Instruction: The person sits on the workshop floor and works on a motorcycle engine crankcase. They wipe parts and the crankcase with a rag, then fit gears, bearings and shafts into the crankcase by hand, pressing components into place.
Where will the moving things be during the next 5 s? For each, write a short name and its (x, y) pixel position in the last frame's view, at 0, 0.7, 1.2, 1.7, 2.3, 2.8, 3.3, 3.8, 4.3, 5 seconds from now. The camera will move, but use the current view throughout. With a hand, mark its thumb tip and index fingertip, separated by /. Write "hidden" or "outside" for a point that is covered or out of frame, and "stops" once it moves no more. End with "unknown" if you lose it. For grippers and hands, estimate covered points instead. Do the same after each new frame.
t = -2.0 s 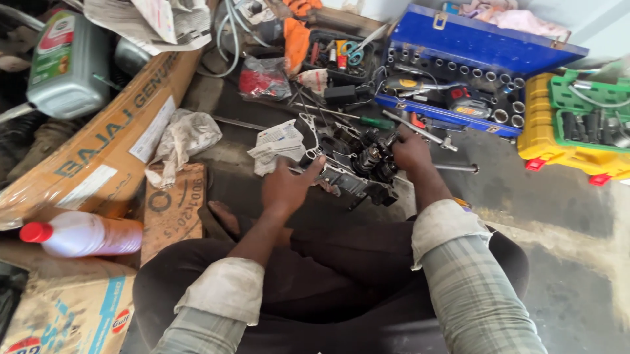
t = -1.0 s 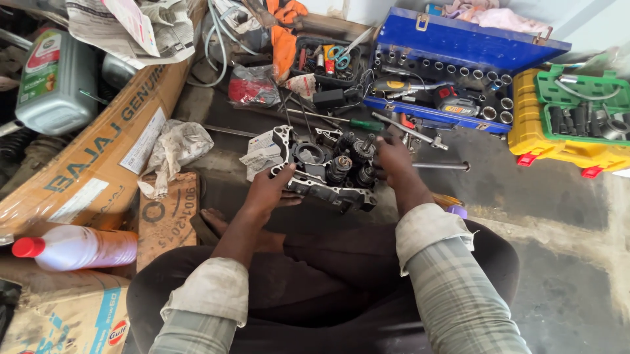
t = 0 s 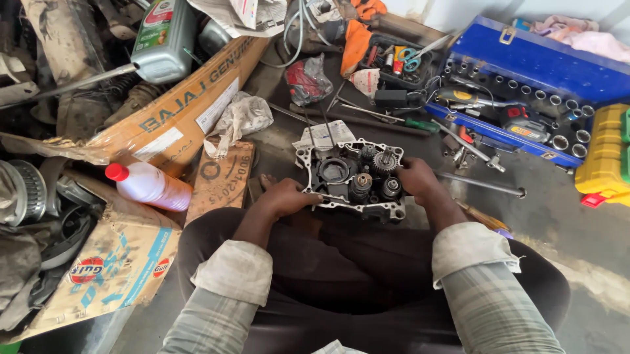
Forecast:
open engine crankcase half with gears: (351, 179) (339, 180) stops
greasy beige rag: (6, 192) (6, 192) (6, 192) (6, 192) (6, 192) (6, 192) (6, 192) (6, 192) outside (416, 149)
left hand: (318, 198)/(301, 203) (316, 184)/(290, 193) (329, 154)/(336, 166) (342, 158)/(334, 162) (338, 147)/(326, 148) (336, 147)/(331, 139) (167, 180)/(152, 160) outside outside (390, 147)/(387, 137)
right hand: (392, 168)/(393, 167) (381, 157)/(386, 156) (399, 153)/(402, 145) (389, 152)/(399, 139) (388, 156)/(398, 143) (388, 156)/(397, 139) (390, 151)/(398, 135) (393, 149)/(402, 131) (398, 150)/(406, 131) (427, 139)/(415, 125)

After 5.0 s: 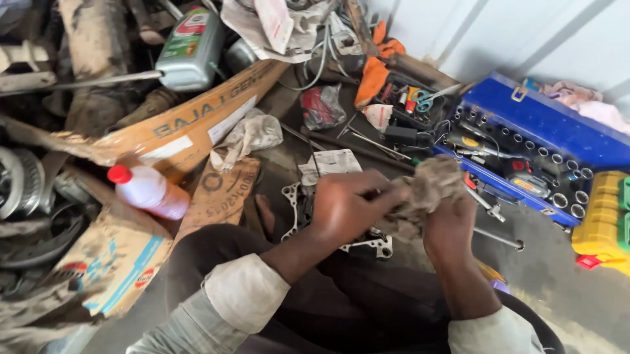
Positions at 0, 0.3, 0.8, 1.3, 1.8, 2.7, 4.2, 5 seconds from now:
greasy beige rag: (425, 195) (403, 204) (384, 217) (417, 200) (420, 200) (450, 252) stops
left hand: (406, 194)/(403, 182) (382, 193)/(404, 181) (393, 197)/(405, 169) (384, 189)/(395, 166) (394, 218)/(418, 223) (343, 207)/(344, 200) (354, 213)/(337, 206) (352, 207)/(337, 209)
right hand: (438, 187)/(428, 171) (396, 197)/(400, 180) (398, 189)/(393, 169) (450, 174)/(438, 184) (438, 178)/(448, 170) (428, 193)/(439, 191) (379, 208)/(380, 201) (377, 209)/(378, 201)

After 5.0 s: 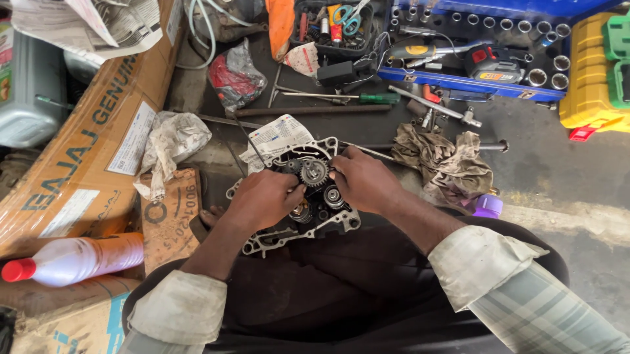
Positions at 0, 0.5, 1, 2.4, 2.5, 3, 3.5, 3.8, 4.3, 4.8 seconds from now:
left hand: (303, 189)/(290, 196) (304, 186)/(290, 193) (305, 187)/(292, 190) (307, 192)/(292, 186) (307, 194)/(297, 185) stops
right hand: (333, 177)/(332, 165) (334, 174)/(333, 164) (337, 172)/(337, 164) (341, 174)/(339, 164) (343, 175)/(340, 165) stops

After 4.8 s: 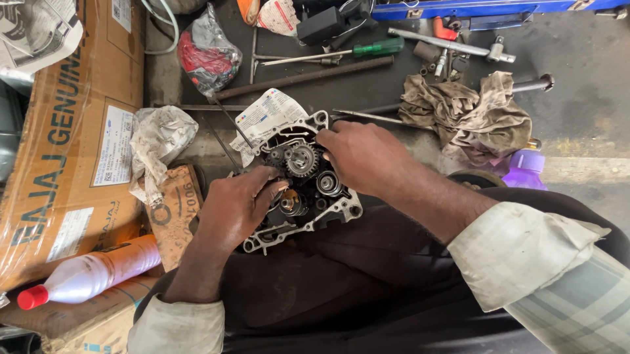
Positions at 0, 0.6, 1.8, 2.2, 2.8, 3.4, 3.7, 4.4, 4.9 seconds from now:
short steel shaft: hidden hidden hidden hidden hidden (278, 166) (292, 161) (288, 161) (266, 148)
left hand: (282, 186)/(275, 174) (278, 185)/(273, 173) (286, 182)/(284, 189) (286, 178)/(287, 186) (287, 179)/(290, 183) (283, 176)/(279, 186) (285, 176)/(278, 188) (285, 174)/(286, 179) (279, 175)/(277, 183)
right hand: (330, 156)/(326, 143) (301, 169)/(299, 161) (286, 189)/(292, 185) (284, 192)/(292, 182) (282, 195)/(291, 184) (271, 159)/(276, 140) (280, 153)/(289, 134) (285, 155)/(279, 141) (281, 129)/(262, 118)

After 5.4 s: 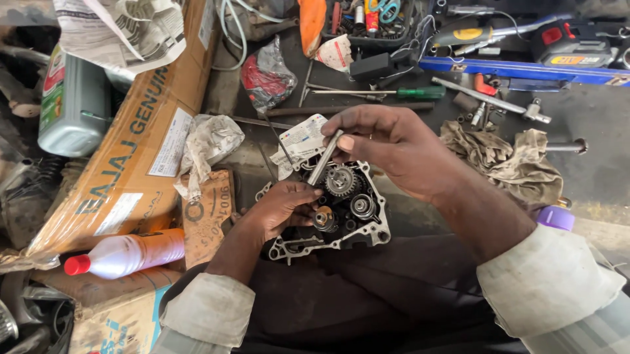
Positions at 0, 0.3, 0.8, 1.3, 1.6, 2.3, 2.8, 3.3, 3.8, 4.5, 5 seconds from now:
greasy beige rag: (507, 164) (507, 164) (507, 164) (507, 164) (480, 160) (299, 142) (282, 156) (290, 171) (151, 182) (288, 264) (345, 304)
short steel shaft: (326, 157) (325, 157) (332, 142) (469, 141) (488, 169) (341, 171) (347, 143) (352, 117) (357, 94) (401, 174) (388, 310)
left hand: (319, 192)/(312, 201) (319, 189)/(312, 199) (311, 186)/(307, 199) (303, 177)/(304, 192) (285, 165)/(287, 179) (335, 170)/(329, 130) (304, 179)/(300, 152) (313, 188)/(294, 181) (184, 170)/(179, 166) (292, 221)/(300, 213) (352, 321)/(352, 283)
right hand: (341, 142)/(326, 131) (340, 142)/(324, 131) (349, 129)/(338, 118) (474, 118)/(473, 109) (481, 157)/(485, 148) (370, 138)/(366, 137) (328, 152)/(314, 138) (326, 155)/(319, 147) (381, 95)/(378, 103) (425, 184)/(418, 182) (377, 311)/(369, 295)

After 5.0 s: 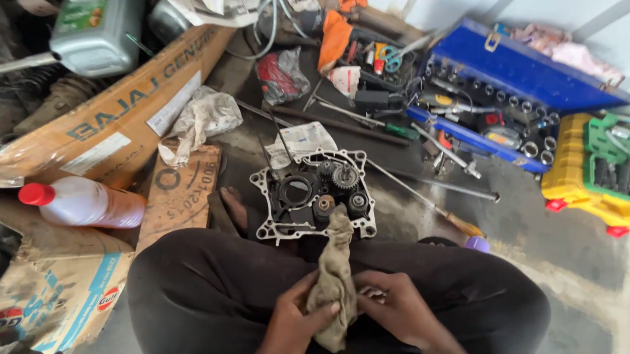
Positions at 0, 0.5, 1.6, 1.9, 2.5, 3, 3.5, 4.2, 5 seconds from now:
greasy beige rag: (333, 280) (332, 308) (343, 312) (348, 311) (350, 306) (351, 305) (351, 308) (368, 291) (363, 308)
left hand: (334, 299)/(332, 269) (332, 290)/(336, 279) (344, 299)/(343, 299) (345, 292)/(346, 296) (347, 298)/(341, 303) (350, 302)/(349, 291) (344, 295)/(342, 304) (353, 314)/(351, 298) (347, 297)/(353, 284)
right hand: (357, 292)/(350, 278) (347, 308)/(341, 269) (361, 302)/(350, 284) (355, 299)/(354, 289) (357, 292)/(355, 280) (361, 289)/(357, 283) (357, 298)/(355, 290) (372, 271)/(370, 254) (378, 276)/(377, 271)

